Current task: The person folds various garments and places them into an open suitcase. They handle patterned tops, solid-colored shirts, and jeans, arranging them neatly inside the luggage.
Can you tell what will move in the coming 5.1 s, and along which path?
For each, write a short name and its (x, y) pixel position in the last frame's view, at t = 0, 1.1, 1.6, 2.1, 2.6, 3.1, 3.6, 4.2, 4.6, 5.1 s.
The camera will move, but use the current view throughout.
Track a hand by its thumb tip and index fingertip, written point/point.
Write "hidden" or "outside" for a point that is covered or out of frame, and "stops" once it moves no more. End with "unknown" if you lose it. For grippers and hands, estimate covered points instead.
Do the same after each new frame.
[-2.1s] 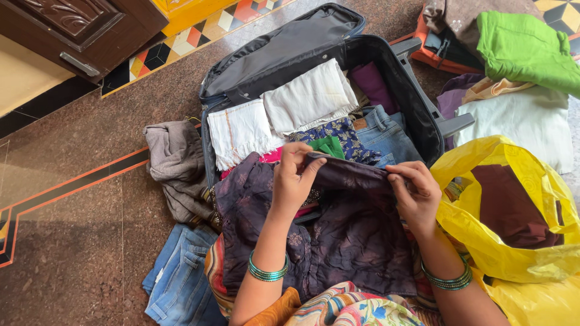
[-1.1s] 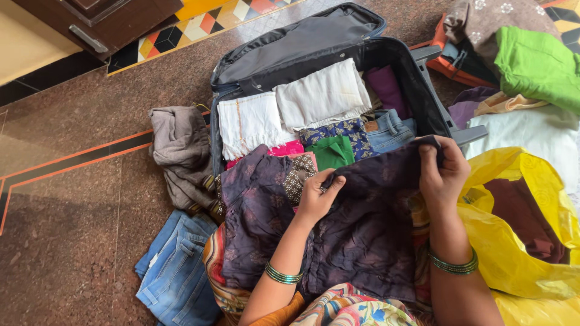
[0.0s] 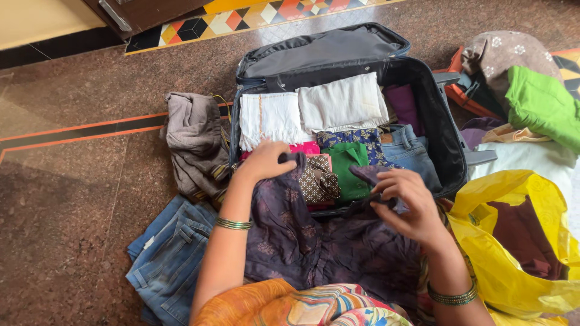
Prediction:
dark purple patterned blouse: (328, 243) (319, 104) (328, 164) (329, 175) (328, 172) (327, 173) (321, 176) (334, 227) (314, 256) (303, 271)
left hand: (294, 162)/(287, 152) (276, 196)/(274, 198) (309, 244)/(301, 235) (332, 218)/(327, 216) (326, 213)/(321, 205) (334, 221)/(321, 212) (325, 218)/(329, 203) (317, 261)/(306, 248) (247, 257)/(245, 240) (222, 292)/(226, 280)
right hand: (374, 204)/(385, 197) (369, 202)/(377, 193) (350, 237)/(358, 228) (344, 223)/(347, 214) (335, 226)/(338, 214) (340, 228)/(335, 213) (344, 225)/(342, 188) (380, 223)/(361, 211) (412, 251)/(398, 228) (408, 263)/(402, 253)

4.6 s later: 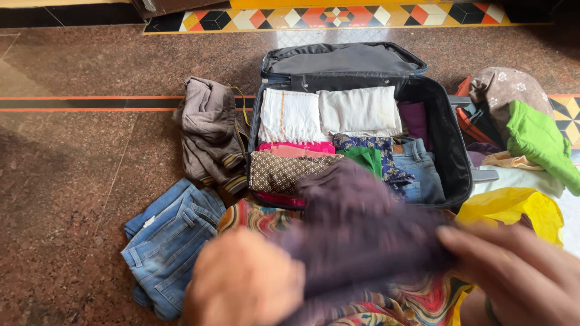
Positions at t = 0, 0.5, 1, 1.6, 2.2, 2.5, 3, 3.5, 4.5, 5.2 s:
dark purple patterned blouse: (358, 235) (357, 244) (384, 269) (381, 211) (393, 200) (400, 206) (387, 196) (337, 168) (335, 176) (336, 176)
left hand: (294, 230)/(292, 214) (273, 257)/(285, 243) (241, 271)/(246, 259) (348, 200)/(369, 197) (346, 215)/(356, 195) (349, 216)/(369, 212) (346, 169)/(328, 149) (314, 186)/(306, 169) (305, 178)/(296, 174) (312, 186)/(299, 188)
right hand: (447, 242)/(439, 218) (451, 247)/(449, 236) (474, 242)/(456, 248) (424, 143)/(412, 141) (462, 151)/(454, 153) (463, 147)/(451, 142) (480, 128)/(471, 125) (385, 224)/(383, 220) (391, 222)/(394, 219) (394, 224)/(395, 222)

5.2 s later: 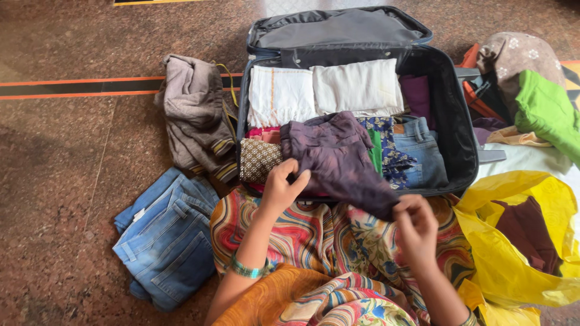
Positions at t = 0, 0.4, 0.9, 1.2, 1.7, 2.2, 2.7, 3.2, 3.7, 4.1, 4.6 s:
dark purple patterned blouse: (335, 161) (333, 168) (330, 162) (332, 161) (331, 156) (334, 157) (333, 142) stops
left hand: (309, 173)/(296, 176) (321, 197)/(320, 192) (336, 215)/(346, 171) (328, 205)/(352, 174) (336, 207)/(353, 179) (333, 207)/(346, 181) (324, 152)/(308, 148) (322, 152)/(309, 143) (316, 158)/(301, 139) (310, 153)/(300, 138) (308, 152)/(298, 139)
right hand: (397, 210)/(398, 208) (370, 233)/(368, 228) (364, 235)/(363, 230) (368, 208)/(377, 191) (353, 151)/(353, 148) (363, 193)/(348, 172) (342, 149)/(355, 143) (338, 168)/(324, 146) (319, 134)/(329, 133) (322, 129)/(329, 125) (325, 170)/(317, 139)

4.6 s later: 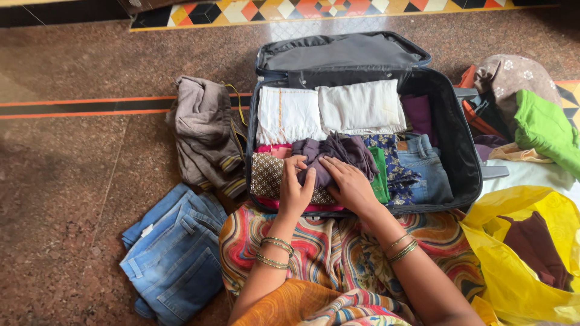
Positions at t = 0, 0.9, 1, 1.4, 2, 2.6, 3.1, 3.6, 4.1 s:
dark purple patterned blouse: (333, 159) (333, 188) (332, 189) (341, 205) (332, 205) (334, 212) (362, 196) (451, 129) (440, 148)
left hand: (313, 170)/(303, 158) (294, 206)/(326, 192) (292, 205)/(328, 192) (303, 196)/(340, 175) (305, 189)/(338, 176) (310, 175)/(315, 168) (316, 175)/(321, 159) (315, 172)/(321, 157) (321, 175)/(325, 161)
right hand: (329, 188)/(321, 158) (323, 220)/(323, 192) (321, 219)/(325, 200) (338, 196)/(332, 184) (335, 199)/(338, 173) (335, 217)/(342, 194) (376, 200)/(375, 188) (456, 145)/(471, 140) (440, 161)/(444, 155)

